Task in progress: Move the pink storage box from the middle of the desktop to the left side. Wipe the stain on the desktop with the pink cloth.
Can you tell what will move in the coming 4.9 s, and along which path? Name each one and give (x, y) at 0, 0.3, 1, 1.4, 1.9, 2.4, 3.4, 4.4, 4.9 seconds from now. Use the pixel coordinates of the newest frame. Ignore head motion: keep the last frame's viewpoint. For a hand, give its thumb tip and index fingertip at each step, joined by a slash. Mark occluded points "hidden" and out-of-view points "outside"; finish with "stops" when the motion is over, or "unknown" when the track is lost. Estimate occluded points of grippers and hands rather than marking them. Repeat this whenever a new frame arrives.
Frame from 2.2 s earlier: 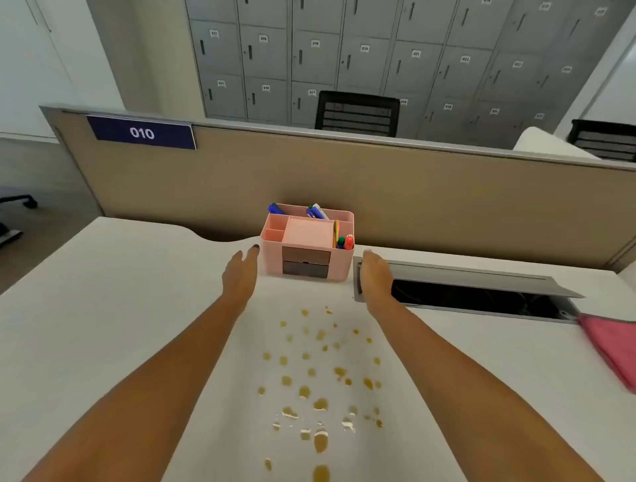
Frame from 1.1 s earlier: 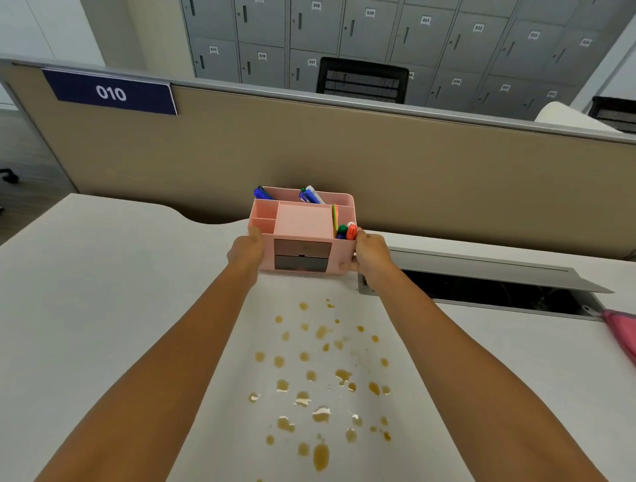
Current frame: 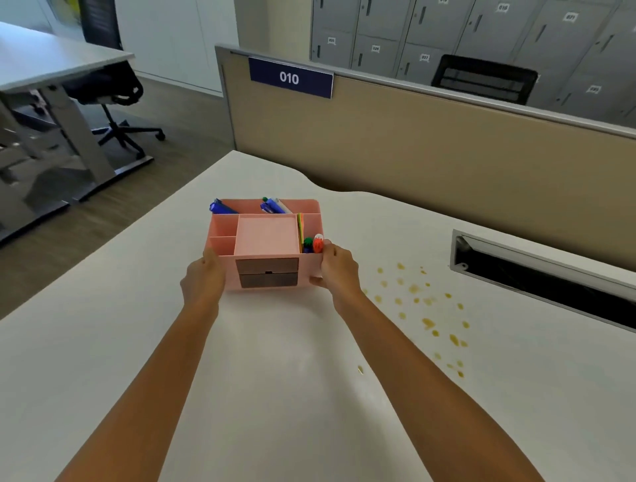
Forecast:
pink storage box with pens: (266, 245) (248, 255) (247, 260) stops
pink cloth with grey trim: outside outside outside outside outside outside outside (510, 419) (500, 441)
left hand: (202, 245)/(212, 258) (182, 256)/(192, 269) (221, 256)/(188, 244) (404, 301)/(380, 262) (589, 396)/(566, 348) (614, 432)/(599, 381) (606, 433)/(593, 384) (426, 402)/(431, 362) (344, 378)/(332, 342)
right hand: (328, 242)/(320, 246) (310, 252)/(304, 256) (353, 274)/(366, 266) (483, 338)/(509, 319) outside outside outside outside/(553, 466) (518, 475)/outside

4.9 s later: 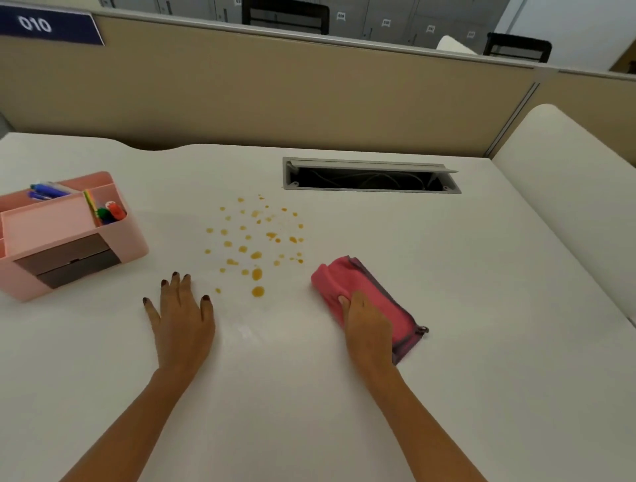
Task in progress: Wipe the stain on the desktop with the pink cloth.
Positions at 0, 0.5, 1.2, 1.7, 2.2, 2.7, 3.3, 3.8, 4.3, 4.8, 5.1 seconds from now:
pink cloth with grey trim: (369, 306) (357, 321) (326, 320) (323, 322) (212, 339) (284, 335) (221, 315) (159, 343) (292, 318) (232, 326) (152, 311)
left hand: (201, 300)/(182, 278) (186, 304)/(160, 281) (181, 303)/(161, 282) (158, 314)/(144, 292) (82, 353)/(60, 333) (72, 373)/(50, 347) (75, 376)/(44, 352) (44, 377)/(39, 349) (60, 373)/(39, 350) (65, 371)/(41, 350) (59, 371)/(40, 349)
right hand: (341, 304)/(353, 314) (312, 318)/(331, 276) (288, 314)/(285, 280) (300, 305)/(306, 289) (182, 332)/(184, 307) (270, 323)/(264, 306) (214, 304)/(208, 282) (172, 356)/(134, 360) (291, 323)/(281, 301) (227, 321)/(228, 302) (142, 322)/(127, 285)

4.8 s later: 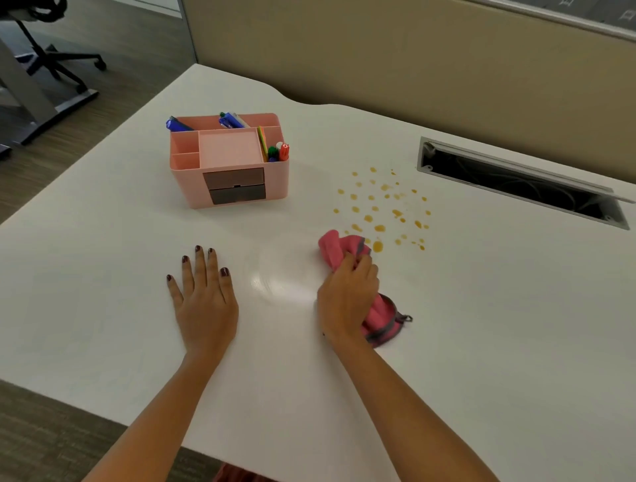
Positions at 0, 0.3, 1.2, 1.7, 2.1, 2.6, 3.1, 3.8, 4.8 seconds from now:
pink cloth with grey trim: (361, 287) (295, 250) (326, 299) (422, 307) (309, 290) (432, 318) (453, 315) (436, 289) (418, 287)
left hand: (220, 274)/(205, 251) (219, 272)/(205, 249) (219, 272)/(203, 251) (223, 271)/(204, 252) (223, 272)/(204, 251) (257, 274)/(235, 250) (314, 256)/(291, 230) stops
right hand: (346, 281)/(350, 264) (274, 255)/(271, 220) (318, 314)/(288, 316) (401, 299)/(407, 272) (295, 296)/(281, 264) (415, 305)/(422, 276) (443, 301)/(451, 278) (423, 279)/(417, 251) (408, 287)/(385, 262)

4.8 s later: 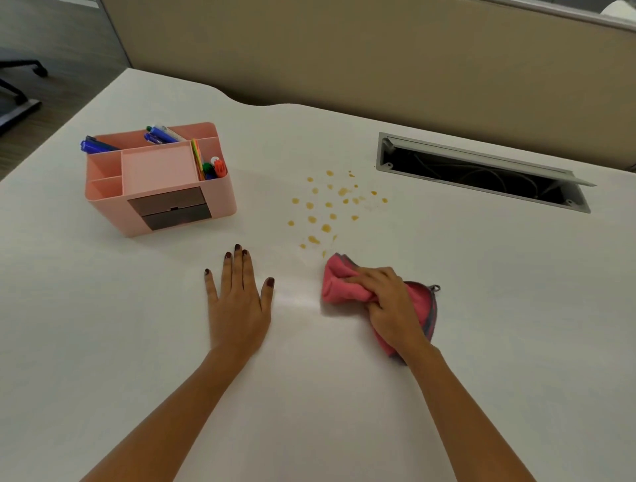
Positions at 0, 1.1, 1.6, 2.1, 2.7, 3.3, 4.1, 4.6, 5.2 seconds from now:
pink cloth with grey trim: (381, 301) (340, 289) (380, 305) (308, 284) (414, 292) (368, 286) (336, 299) (304, 308) (401, 306)
left hand: (267, 280)/(242, 252) (265, 280)/(243, 252) (266, 280)/(242, 251) (258, 274)/(237, 243) (198, 278)/(194, 254) (173, 305)/(146, 281) (164, 306)/(144, 280) (175, 305)/(146, 281) (166, 305)/(144, 280)
right hand: (371, 301)/(345, 277) (333, 290)/(299, 273) (367, 288)/(378, 265) (300, 278)/(269, 260) (411, 270)/(425, 257) (341, 267)/(361, 237) (315, 290)/(312, 262) (277, 298)/(283, 263) (385, 287)/(396, 262)

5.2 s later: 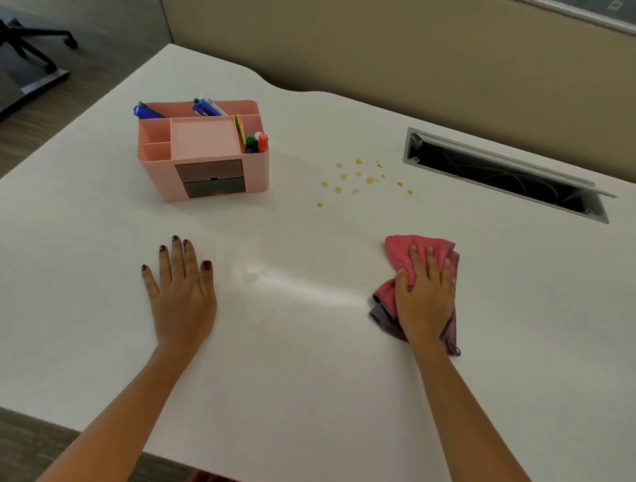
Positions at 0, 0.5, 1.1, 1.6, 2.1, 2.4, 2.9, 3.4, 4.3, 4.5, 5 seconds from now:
pink cloth with grey trim: (419, 291) (333, 257) (252, 254) (274, 300) (402, 290) (371, 290) (366, 286) (341, 290) (420, 198) (412, 205) (415, 201)
left hand: (204, 266)/(182, 242) (208, 265)/(182, 243) (201, 265)/(180, 242) (194, 261)/(183, 237) (204, 266)/(185, 242) (208, 265)/(186, 242) (206, 265)/(185, 242) (279, 236)/(261, 214) (314, 220)/(291, 201) stops
right hand: (406, 272)/(419, 250) (314, 243)/(320, 218) (229, 248)/(213, 236) (276, 310)/(244, 319) (390, 272)/(378, 256) (351, 276)/(351, 258) (347, 275)/(349, 248) (322, 280)/(323, 252) (413, 182)/(421, 170) (402, 191)/(402, 181) (418, 182)/(423, 166)

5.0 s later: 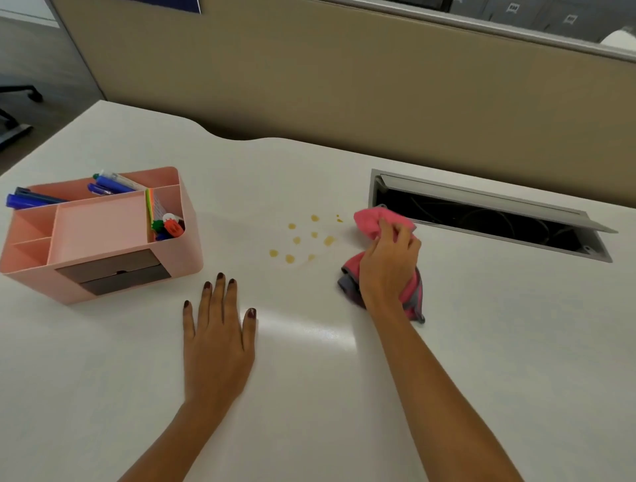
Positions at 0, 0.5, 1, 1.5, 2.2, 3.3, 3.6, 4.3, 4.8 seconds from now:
pink cloth with grey trim: (384, 262) (372, 224) (386, 257) (383, 258) (362, 249) (353, 230) (330, 233) (350, 324) (314, 251)
right hand: (384, 241)/(388, 220) (355, 218)/(359, 197) (372, 251)/(371, 223) (372, 236)/(377, 219) (346, 237)/(332, 225) (334, 209)/(334, 193) (306, 219)/(300, 203) (323, 302)/(319, 278) (286, 236)/(287, 215)

